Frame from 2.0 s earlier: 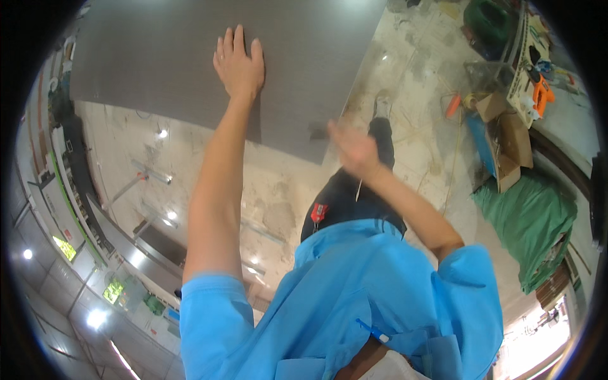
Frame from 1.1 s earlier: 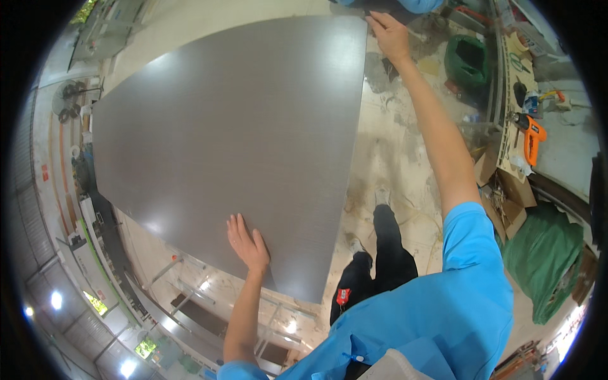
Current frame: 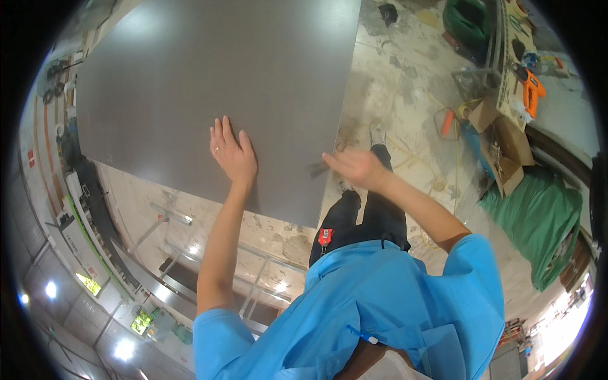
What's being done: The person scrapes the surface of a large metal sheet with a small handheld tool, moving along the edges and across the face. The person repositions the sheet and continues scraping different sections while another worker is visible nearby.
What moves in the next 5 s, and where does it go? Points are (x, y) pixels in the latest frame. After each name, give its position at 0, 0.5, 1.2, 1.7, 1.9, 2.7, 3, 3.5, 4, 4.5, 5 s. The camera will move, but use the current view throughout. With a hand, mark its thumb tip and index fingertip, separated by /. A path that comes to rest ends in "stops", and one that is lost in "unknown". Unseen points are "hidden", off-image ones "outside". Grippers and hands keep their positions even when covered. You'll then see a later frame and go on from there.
small flat metal scraper blade: (322, 167) (319, 198) (321, 226) (378, 197) (355, 206) (332, 199) (325, 210) (330, 202) (326, 209) (326, 206) (314, 220)
left hand: (243, 132)/(225, 117) (246, 120)/(227, 107) (295, 155)/(285, 129) (317, 215)/(324, 199) (321, 227)/(312, 215) (321, 200)/(325, 200) (315, 209)/(321, 209) (322, 203)/(328, 201) (318, 208)/(324, 204) (319, 206)/(323, 203) (302, 221)/(306, 215)
right hand: (341, 157)/(326, 148) (333, 198)/(320, 190) (333, 229)/(325, 222) (370, 204)/(375, 201) (344, 210)/(347, 207) (334, 191)/(335, 194) (329, 202)/(330, 205) (332, 195)/(336, 203) (325, 203)/(329, 210) (331, 201)/(334, 206) (321, 216)/(320, 219)

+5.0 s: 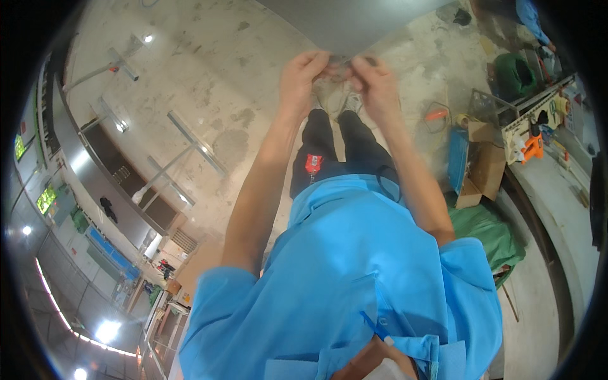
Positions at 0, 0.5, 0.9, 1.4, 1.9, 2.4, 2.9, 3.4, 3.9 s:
small flat metal scraper blade: (340, 63) (418, 75) (352, 79) (339, 73) (355, 35) (436, 122) (358, 113) (316, 48) (370, 57)
left hand: (324, 56)/(329, 57) (325, 63)/(325, 56) (326, 81)/(329, 89) (325, 74)/(329, 76) (315, 43)/(325, 42) (322, 74)/(333, 72) (276, 70)/(283, 71) (313, 42)/(327, 46) (369, 56)/(372, 61)
right hand: (357, 59)/(352, 63) (427, 76)/(422, 82) (360, 77)/(357, 84) (347, 69)/(344, 75) (375, 41)/(366, 45) (451, 113)/(446, 107) (350, 115)/(351, 108) (310, 54)/(318, 56) (351, 66)/(352, 68)

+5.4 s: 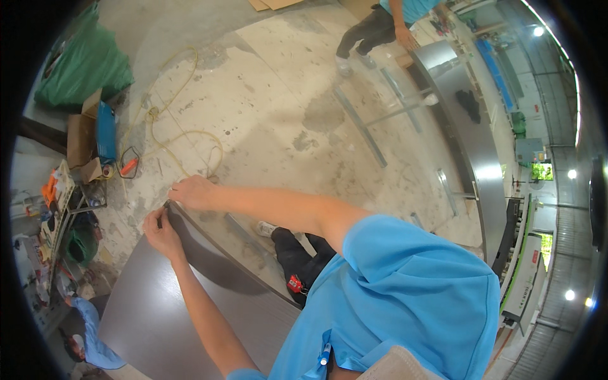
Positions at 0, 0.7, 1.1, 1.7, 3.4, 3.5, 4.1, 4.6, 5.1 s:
small flat metal scraper blade: (165, 207) (194, 229) (171, 195) (192, 211) (244, 258) (246, 261) (227, 247) (271, 283) (305, 306)
left hand: (163, 211)/(161, 211) (191, 234)/(191, 230) (168, 201)/(166, 201) (190, 224)/(190, 223) (239, 269)/(237, 265) (244, 273)/(242, 269) (224, 256)/(221, 256) (269, 293)/(268, 293) (304, 314)/(303, 313)
right hand: (182, 200)/(177, 198) (209, 221)/(207, 219) (178, 185)/(178, 184) (206, 206)/(201, 205) (256, 247)/(245, 248) (262, 252)/(250, 253) (238, 237)/(231, 239) (280, 273)/(273, 277) (313, 296)/(307, 299)

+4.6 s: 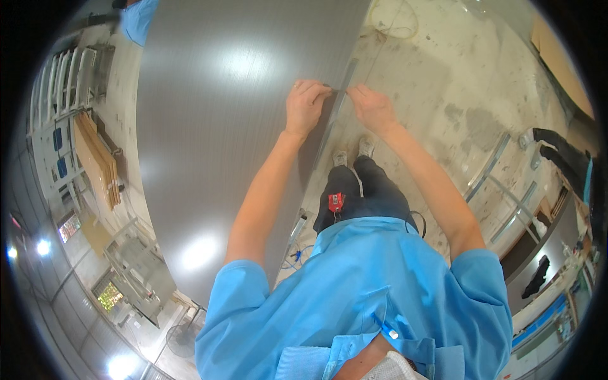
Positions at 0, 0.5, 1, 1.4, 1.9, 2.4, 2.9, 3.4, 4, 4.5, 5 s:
small flat metal scraper blade: (339, 90) (322, 146) (304, 209) (310, 185) (301, 216) (293, 244) (279, 272) (284, 257) (274, 286) (267, 305) (271, 295)
left hand: (327, 92)/(327, 89) (310, 148)/(311, 146) (294, 210)/(294, 209) (296, 188)/(297, 187) (293, 217)/(292, 216) (285, 245)/(285, 244) (273, 274)/(273, 274) (277, 259)/(277, 258) (268, 286)/(268, 286) (263, 305)/(263, 305) (265, 295)/(266, 295)
right hand: (355, 98)/(347, 91) (337, 151)/(331, 145) (319, 215)/(314, 210) (324, 191)/(319, 184) (315, 221)/(309, 217) (304, 247)/(300, 245) (290, 276)/(287, 274) (295, 259)/(292, 258) (282, 287)/(279, 285) (275, 306)/(272, 305) (278, 296)/(276, 295)

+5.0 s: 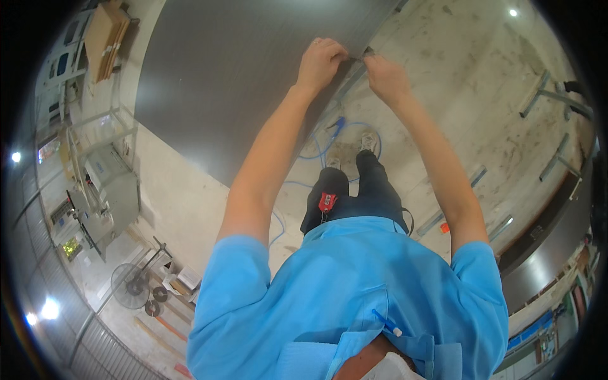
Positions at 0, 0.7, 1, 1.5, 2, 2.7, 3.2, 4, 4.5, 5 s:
small flat metal scraper blade: (355, 58) (295, 158) (280, 187) (287, 195) (398, 164) (508, 108) (529, 54) hidden hidden hidden
left hand: (341, 57)/(343, 57) (283, 157)/(284, 156) (270, 187)/(271, 185) (279, 200)/(280, 189) (394, 169)/(391, 168) (462, 65)/(465, 54) outside unknown
right hand: (369, 68)/(365, 63) (311, 163)/(305, 157) (294, 194)/(289, 188) (293, 206)/(292, 204) (399, 179)/(394, 181) (500, 104)/(498, 101) (526, 54)/(524, 54) unknown

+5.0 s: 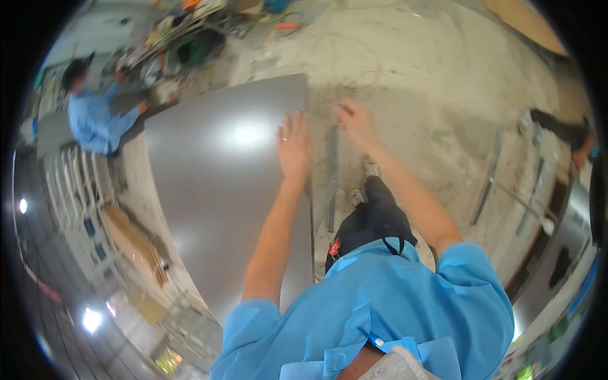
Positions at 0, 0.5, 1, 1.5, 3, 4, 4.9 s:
small flat metal scraper blade: (342, 101) (302, 69) (313, 96) (301, 75) (312, 129) (305, 168) (313, 155)
left hand: (305, 137)/(303, 117) (318, 222)/(311, 205) unknown
right hand: (334, 109)/(335, 106) (308, 76)/(303, 68) (314, 109)/(306, 98) (309, 93)/(303, 84) (319, 121)/(310, 116) (317, 159)/(306, 153) (321, 165)/(309, 157)

